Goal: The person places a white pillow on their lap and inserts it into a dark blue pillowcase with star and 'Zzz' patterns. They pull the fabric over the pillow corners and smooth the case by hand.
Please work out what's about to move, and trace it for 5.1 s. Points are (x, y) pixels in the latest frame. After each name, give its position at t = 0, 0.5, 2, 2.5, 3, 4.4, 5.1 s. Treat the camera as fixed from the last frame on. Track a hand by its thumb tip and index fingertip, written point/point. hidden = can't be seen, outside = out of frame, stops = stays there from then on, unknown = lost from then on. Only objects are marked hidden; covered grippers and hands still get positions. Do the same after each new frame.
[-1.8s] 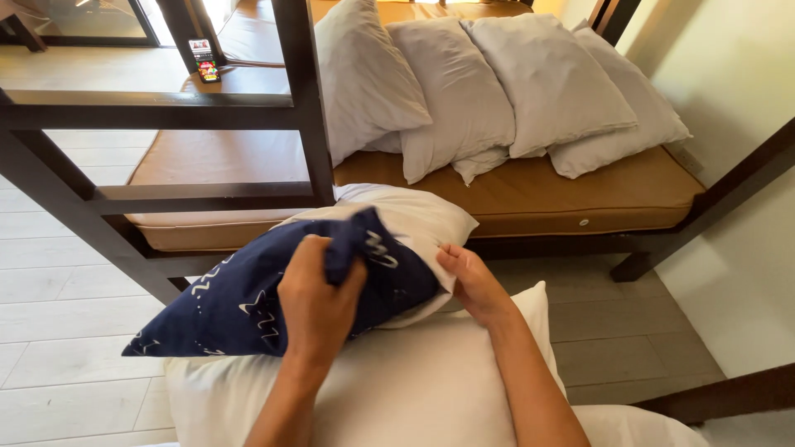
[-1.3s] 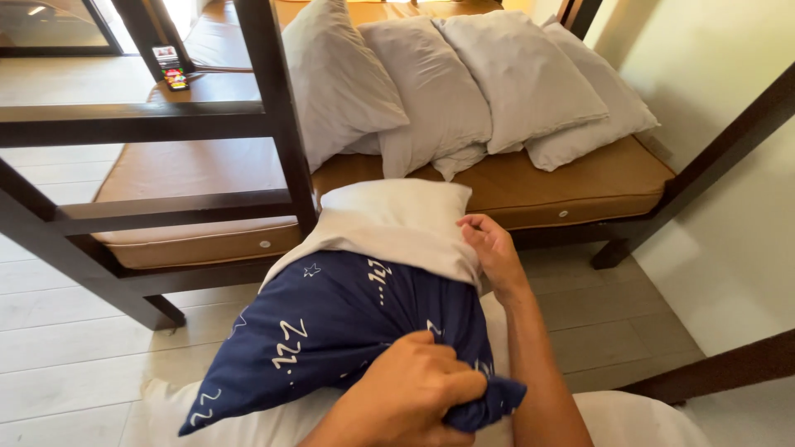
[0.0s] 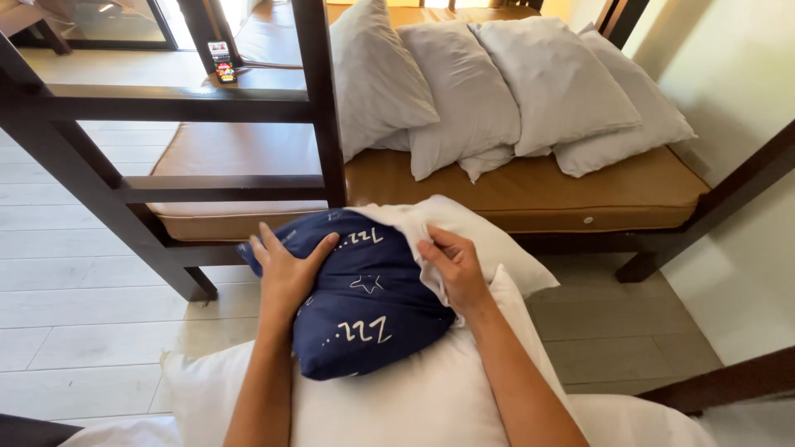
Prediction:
dark blue star and Zzz patterned pillow: (358, 292) (361, 298) (417, 389) (415, 347) (435, 369) (427, 396) (430, 408)
white pillowcase: (466, 242) (472, 239) (417, 259) (397, 233) (394, 239) (429, 234) (418, 242)
left hand: (336, 237)/(261, 228) (309, 249)/(307, 263) (447, 406)/(477, 379) (441, 384)/(480, 357) (479, 436)/(514, 383) (385, 296)/(385, 291) (387, 320)/(402, 285)
right hand: (424, 246)/(417, 230) (435, 248)/(430, 237) (508, 294)/(511, 303) (470, 198)/(478, 223) (433, 252)/(431, 227) (403, 351)/(415, 351) (365, 382)/(388, 375)

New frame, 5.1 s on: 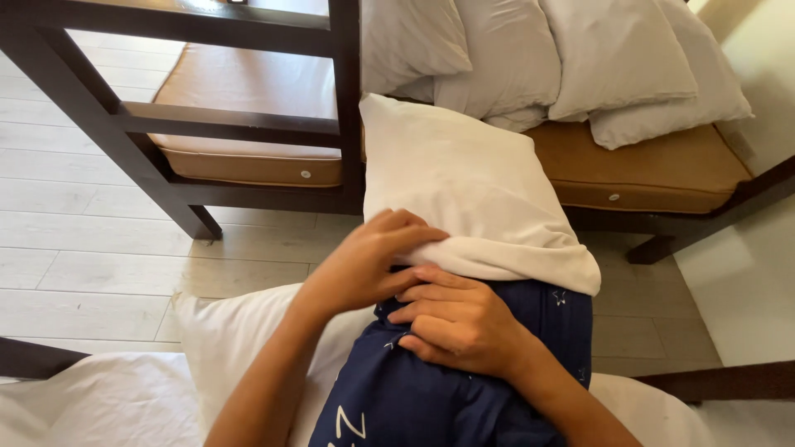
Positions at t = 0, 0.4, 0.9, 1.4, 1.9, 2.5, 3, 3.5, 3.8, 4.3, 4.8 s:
dark blue star and Zzz patterned pillow: (466, 372) (474, 348) (487, 336) (481, 345) (475, 338) (475, 316) (586, 184) (586, 249) (548, 275) (549, 229) (593, 255)
white pillowcase: (466, 192) (468, 180) (470, 179) (467, 183) (455, 187) (394, 140) (404, 26) (374, 166) (348, 191) (275, 212) (277, 200)
left hand: (421, 274)/(442, 238) (397, 202)/(410, 214) (395, 223)/(416, 224) (434, 247)/(442, 224) (450, 267)/(454, 218) (357, 186)/(372, 227) (391, 176)/(341, 130) (399, 253)/(401, 250) (405, 259)/(411, 193) (350, 216)/(372, 176) (374, 265)/(393, 229)
right hand: (398, 339)/(421, 332) (404, 338)/(419, 339) (511, 288)/(501, 319) (387, 351)/(421, 353) (362, 374)/(393, 369) (513, 302)/(573, 219) (586, 126)/(563, 68) (510, 244)/(484, 249) (433, 300)/(422, 285) (515, 310)/(466, 268) (486, 248)/(502, 209)

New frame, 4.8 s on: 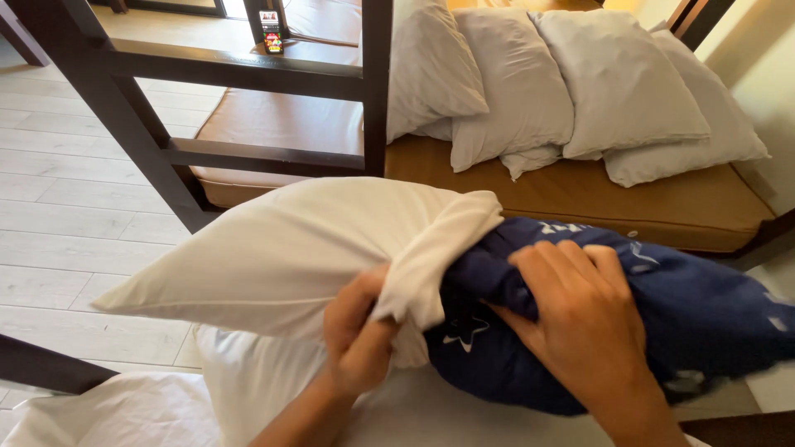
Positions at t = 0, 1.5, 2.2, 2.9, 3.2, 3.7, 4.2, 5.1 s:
dark blue star and Zzz patterned pillow: (602, 310) (530, 348) (520, 334) (514, 348) (512, 349) (512, 349) (500, 357) (498, 358)
white pillowcase: (311, 261) (386, 268) (380, 249) (368, 253) (354, 261) (352, 265) (342, 265) (343, 276)
left hand: (394, 319)/(411, 286) (431, 305)/(442, 310) (420, 342)/(396, 298) (438, 258)/(436, 261) (467, 238)/(454, 233) (483, 246)/(469, 224) (458, 267)/(444, 221) (376, 392)/(369, 374)
right hand: (500, 302)/(512, 266) (496, 335)/(519, 312) (497, 278)/(502, 270) (468, 275)/(489, 256) (461, 286)/(477, 257) (459, 295)/(477, 266) (468, 275)/(482, 258) (491, 269)/(497, 255)

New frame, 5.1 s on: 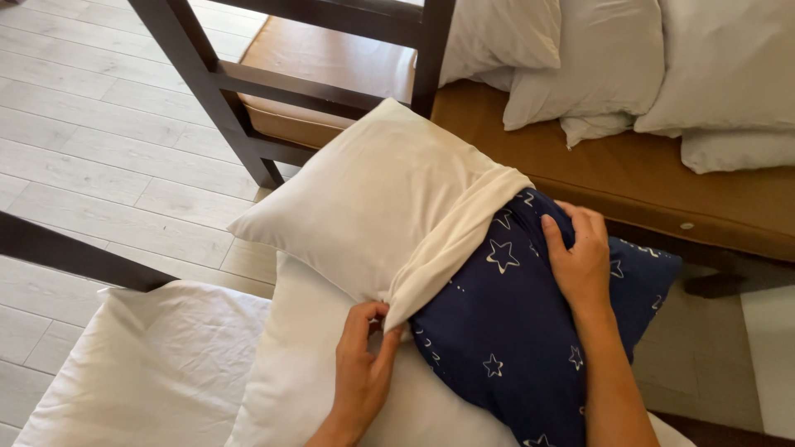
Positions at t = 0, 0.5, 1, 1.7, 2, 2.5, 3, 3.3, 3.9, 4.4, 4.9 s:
dark blue star and Zzz patterned pillow: (534, 317) (548, 304) (547, 310) (578, 268) (713, 219) (595, 298) (609, 342) (605, 346) (598, 371) (581, 370) (543, 353)
white pillowcase: (379, 205) (374, 215) (378, 211) (350, 125) (420, 75) (389, 215) (391, 223) (382, 226) (396, 243) (401, 241) (345, 244)
left hand: (399, 329)/(394, 311) (390, 290)/(413, 310) (382, 268)/(373, 242) (366, 212)/(397, 218) (357, 221)/(369, 187) (406, 288)/(430, 287) (464, 273)/(459, 266) (402, 265)/(429, 272) (512, 301)/(486, 267) (415, 315)/(441, 325) (470, 210)/(456, 209)
right hand: (548, 221)/(557, 206) (451, 344)/(465, 276) (451, 366)/(444, 324) (556, 210)/(631, 99) (584, 148)/(643, 106) (504, 340)/(488, 316) (485, 387)/(468, 347) (537, 326)/(593, 272) (519, 410)/(543, 387) (567, 275)/(591, 228) (512, 279)/(537, 255)

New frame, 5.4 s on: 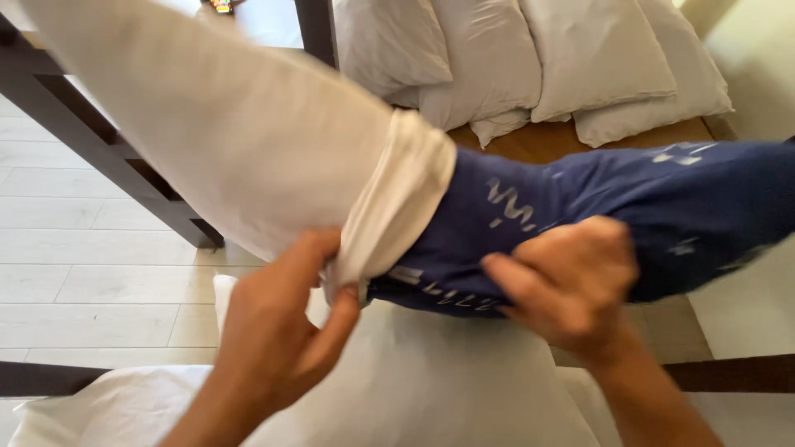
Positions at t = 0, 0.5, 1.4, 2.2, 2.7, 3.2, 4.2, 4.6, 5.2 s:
dark blue star and Zzz patterned pillow: (571, 223) (544, 305) (497, 328) (490, 316) (472, 335) (467, 333) (460, 323) (501, 159) (532, 300)
white pillowcase: (261, 149) (288, 267) (278, 281) (300, 291) (267, 288) (266, 296) (269, 292) (67, 114) (308, 275)
left hand: (349, 292)/(352, 246) (366, 332)/(366, 295) (348, 314)/(351, 314) (359, 400)/(353, 352) (346, 305)/(362, 272) (326, 289)/(355, 246) (348, 177)/(348, 175) (318, 256)/(226, 165) (394, 359)/(377, 314)
right hand: (496, 256)/(491, 265) (426, 400)/(444, 362) (441, 351)/(454, 355) (423, 221)/(430, 199) (400, 256)/(415, 225) (389, 262)/(405, 229) (391, 260)/(419, 207) (419, 230)/(469, 179) (421, 367)/(416, 357)

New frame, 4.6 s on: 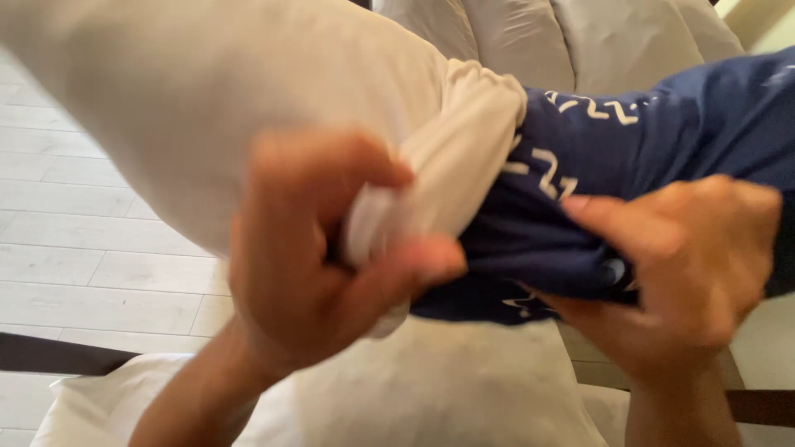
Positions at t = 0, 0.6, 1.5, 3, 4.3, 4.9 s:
dark blue star and Zzz patterned pillow: (615, 186) (589, 330) (558, 342) (529, 362) (572, 333) (574, 330)
white pillowcase: (273, 112) (370, 275) (360, 287) (353, 266) (367, 210) (350, 203)
left hand: (458, 262)/(383, 168) (443, 369)/(434, 322) (408, 382)/(403, 373) (400, 338)/(373, 289) (363, 292)/(383, 273) (393, 301)/(381, 249)
right hand: (513, 246)/(576, 202) (465, 380)/(461, 370) (471, 315)/(499, 317) (454, 269)/(478, 265) (432, 341)/(456, 338) (490, 297)/(491, 258)

